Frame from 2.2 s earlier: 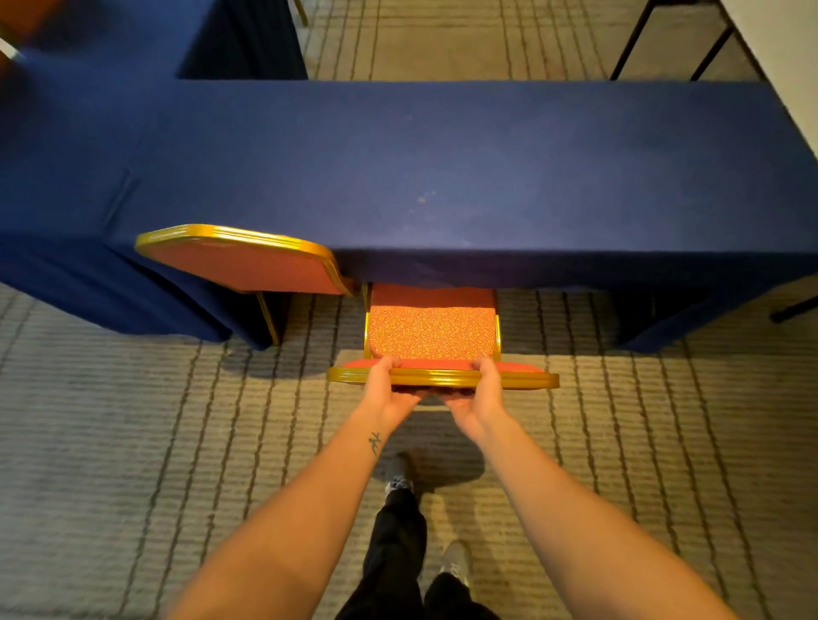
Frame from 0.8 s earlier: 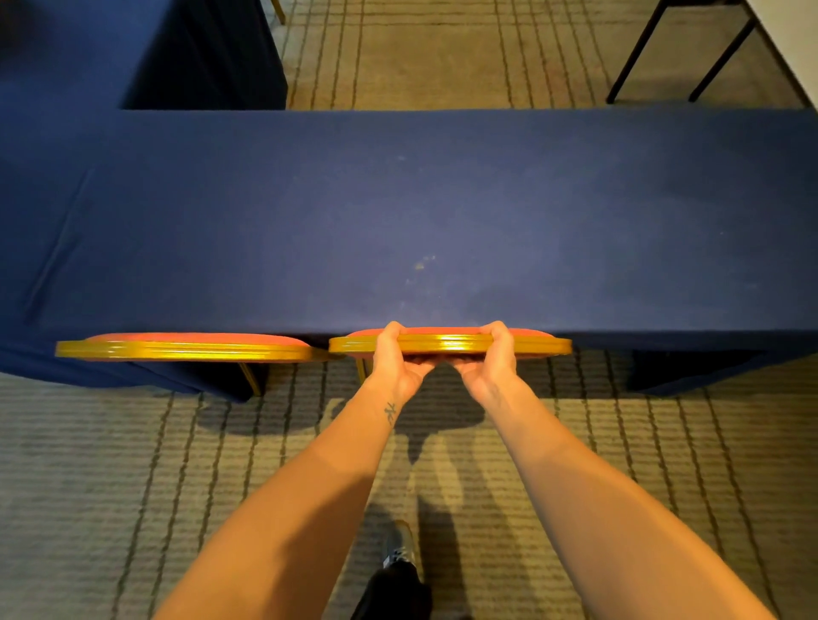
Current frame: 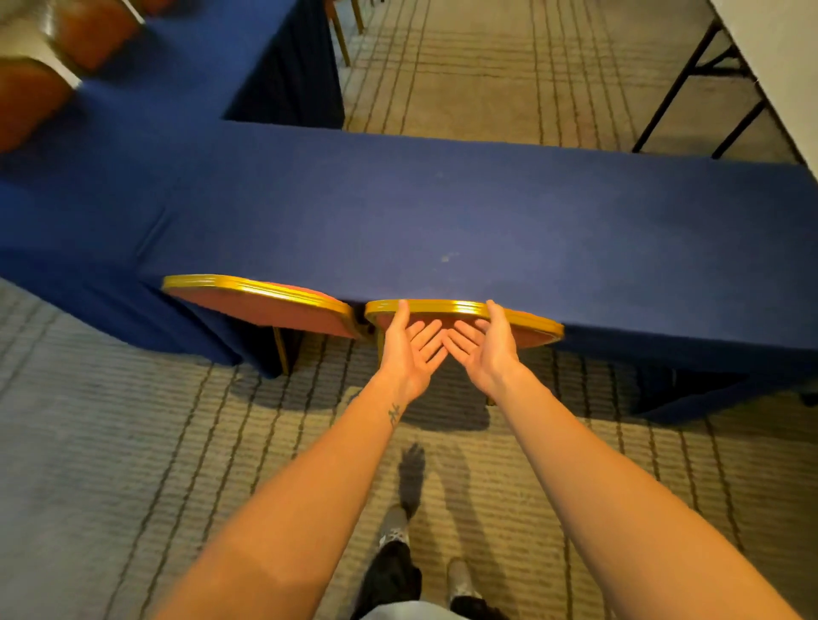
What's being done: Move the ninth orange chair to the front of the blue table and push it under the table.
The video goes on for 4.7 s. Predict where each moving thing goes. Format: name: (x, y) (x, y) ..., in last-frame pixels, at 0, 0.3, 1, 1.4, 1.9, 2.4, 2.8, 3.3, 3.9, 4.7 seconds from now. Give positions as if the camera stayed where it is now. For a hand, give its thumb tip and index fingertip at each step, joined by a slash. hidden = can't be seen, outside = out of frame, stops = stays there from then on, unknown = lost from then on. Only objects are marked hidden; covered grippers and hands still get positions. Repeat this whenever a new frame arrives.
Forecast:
left hand: (410, 298)/(426, 322) (333, 357)/(367, 360) outside outside outside outside outside outside outside outside
right hand: (483, 301)/(471, 319) (429, 326)/(417, 331) outside outside outside outside outside outside outside outside

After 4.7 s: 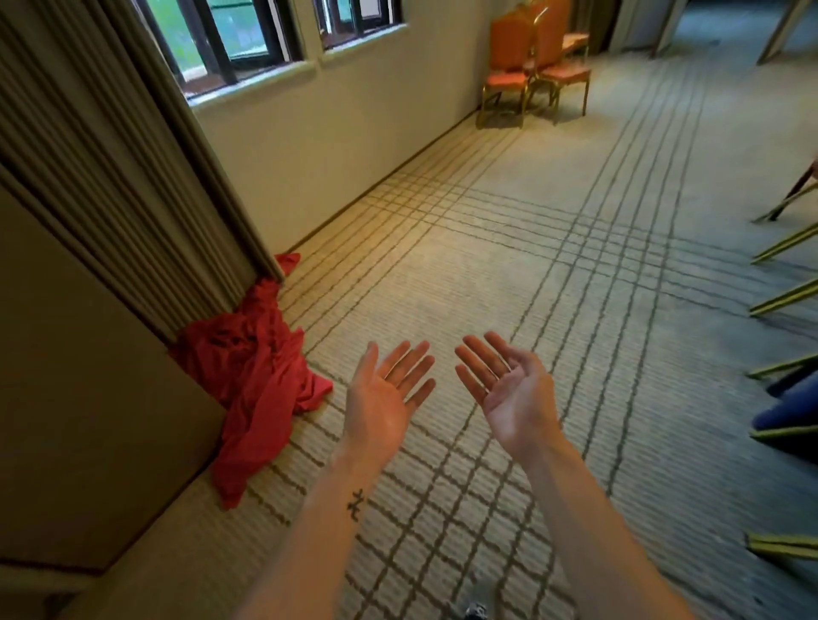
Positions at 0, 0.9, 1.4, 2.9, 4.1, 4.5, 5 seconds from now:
left hand: (380, 344)/(416, 344) (407, 119)/(424, 130) (427, 78)/(438, 89) (450, 25)/(457, 32) (476, 2)/(482, 8) (489, 1)/(495, 6) outside/(538, 2)
right hand: (503, 350)/(482, 339) (463, 124)/(455, 127) (470, 84)/(464, 86) (474, 27)/(470, 30) (496, 4)/(493, 7) (504, 3)/(503, 7) outside/(544, 3)

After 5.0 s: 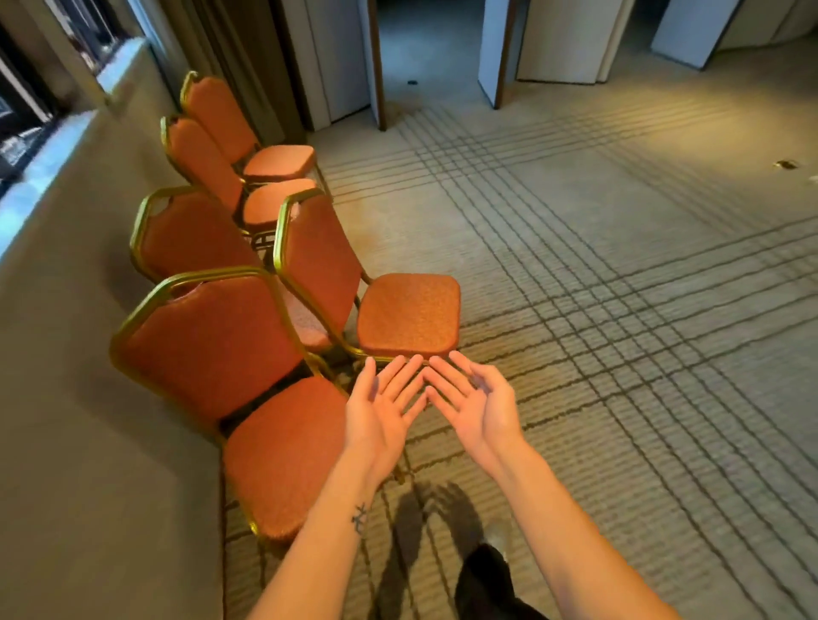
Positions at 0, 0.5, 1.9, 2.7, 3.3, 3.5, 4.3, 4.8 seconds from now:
left hand: (376, 360)/(406, 360) (495, 212)/(516, 220) (410, 95)/(417, 103) (291, 119)/(287, 125) (290, 141)/(280, 152) (290, 151)/(279, 160) (285, 191)/(289, 189) (292, 212)/(301, 209)
right hand: (470, 371)/(450, 362) (562, 215)/(543, 216) (438, 80)/(428, 87) (285, 93)/(279, 104) (253, 127)/(255, 142) (251, 142)/(256, 156) (279, 182)/(284, 188) (286, 199)/(300, 194)

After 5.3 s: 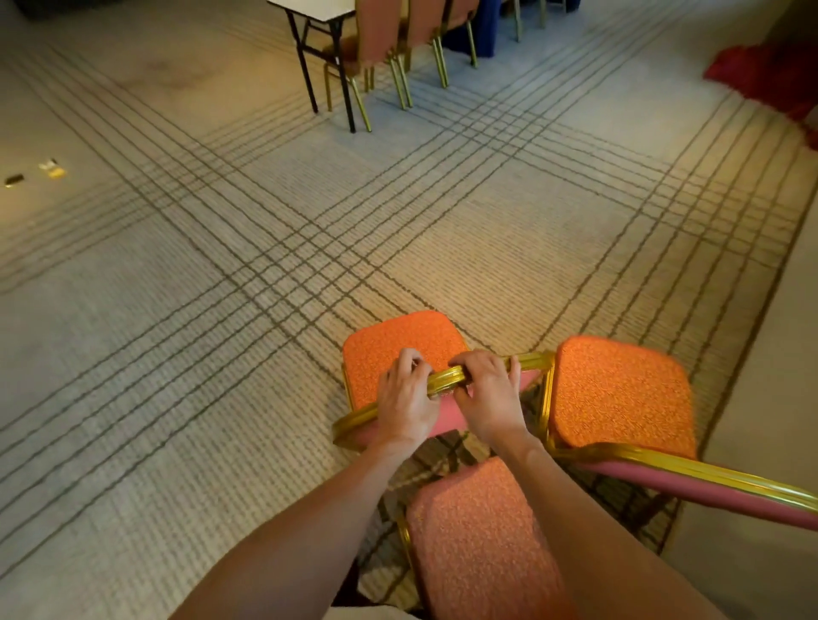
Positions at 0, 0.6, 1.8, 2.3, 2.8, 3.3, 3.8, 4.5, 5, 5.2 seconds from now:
orange chair with gold frame: (438, 396) (396, 325) (399, 272) (399, 259) (409, 222) (452, 163) (494, 119) (538, 50) (582, 17) (594, 9)
left hand: (430, 398)/(427, 384) (374, 241)/(366, 234) (384, 161)/(379, 154) (380, 153)/(373, 158) (394, 115)/(385, 121) (449, 65)/(439, 71) (503, 23)/(490, 27) outside outside outside
right hand: (460, 388)/(449, 367) (387, 234)/(393, 217) (399, 165)/(413, 164) (400, 150)/(415, 157) (412, 116)/(425, 122) (467, 70)/(477, 73) (517, 25)/(526, 32) outside outside outside

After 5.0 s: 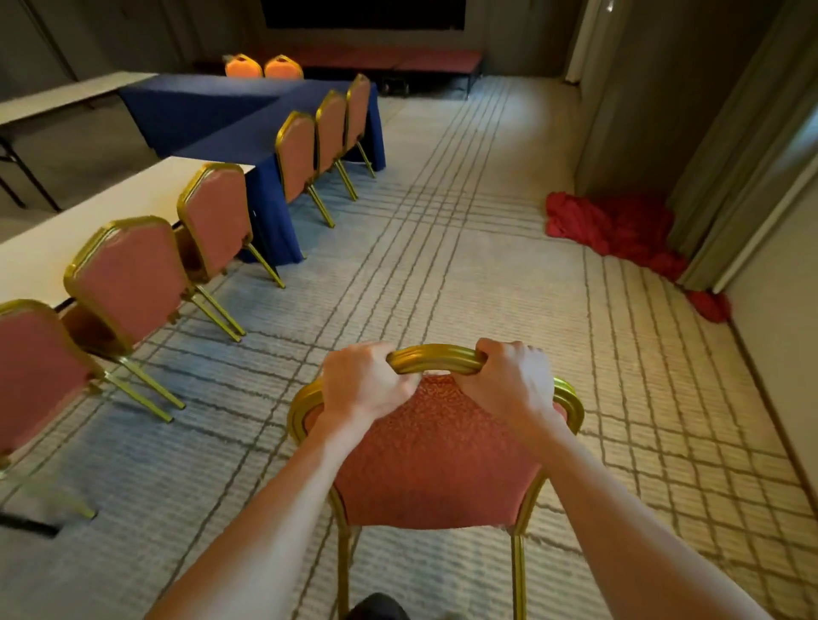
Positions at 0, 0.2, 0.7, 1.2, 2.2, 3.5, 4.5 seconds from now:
orange chair with gold frame: (436, 447) (451, 366) (445, 244) (465, 172) (470, 102) (479, 54) (452, 43)
left hand: (413, 367)/(386, 374) (432, 300)/(410, 306) (437, 196)/(421, 200) (458, 144)/(445, 146) (467, 84)/(459, 81) (474, 43)/(468, 44) (443, 36)/(440, 37)
right hand: (454, 361)/(480, 366) (467, 293)/(490, 298) (459, 196)/(477, 201) (475, 144)/(489, 148) (480, 84)/(487, 87) (481, 44)/(487, 45) (449, 34)/(455, 36)

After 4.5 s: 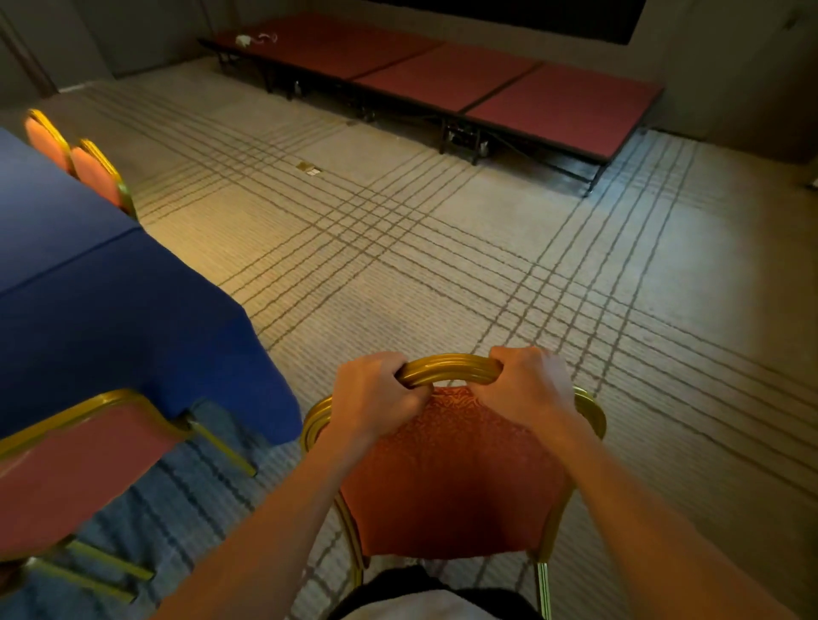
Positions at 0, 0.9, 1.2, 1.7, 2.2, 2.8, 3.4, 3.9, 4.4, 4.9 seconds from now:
orange chair with gold frame: (451, 467) (398, 185) (368, 158) (328, 111) (295, 81) (227, 58) (180, 47) (134, 47) (75, 39) (17, 40)
left hand: (421, 382)/(396, 391) (377, 151)/(363, 152) (346, 131)/(335, 133) (306, 89)/(297, 93) (274, 69)/(266, 68) (205, 46)/(197, 47) (155, 38)/(148, 38) (110, 40)/(105, 42) (48, 30)/(45, 33) outside
right hand: (467, 372)/(500, 384) (400, 149)/(417, 148) (363, 126)/(379, 126) (321, 85)/(335, 86) (284, 64)/(294, 63) (216, 41)/(227, 45) (166, 33)/(172, 35) (118, 37)/(125, 39) (58, 30)/(65, 30) outside

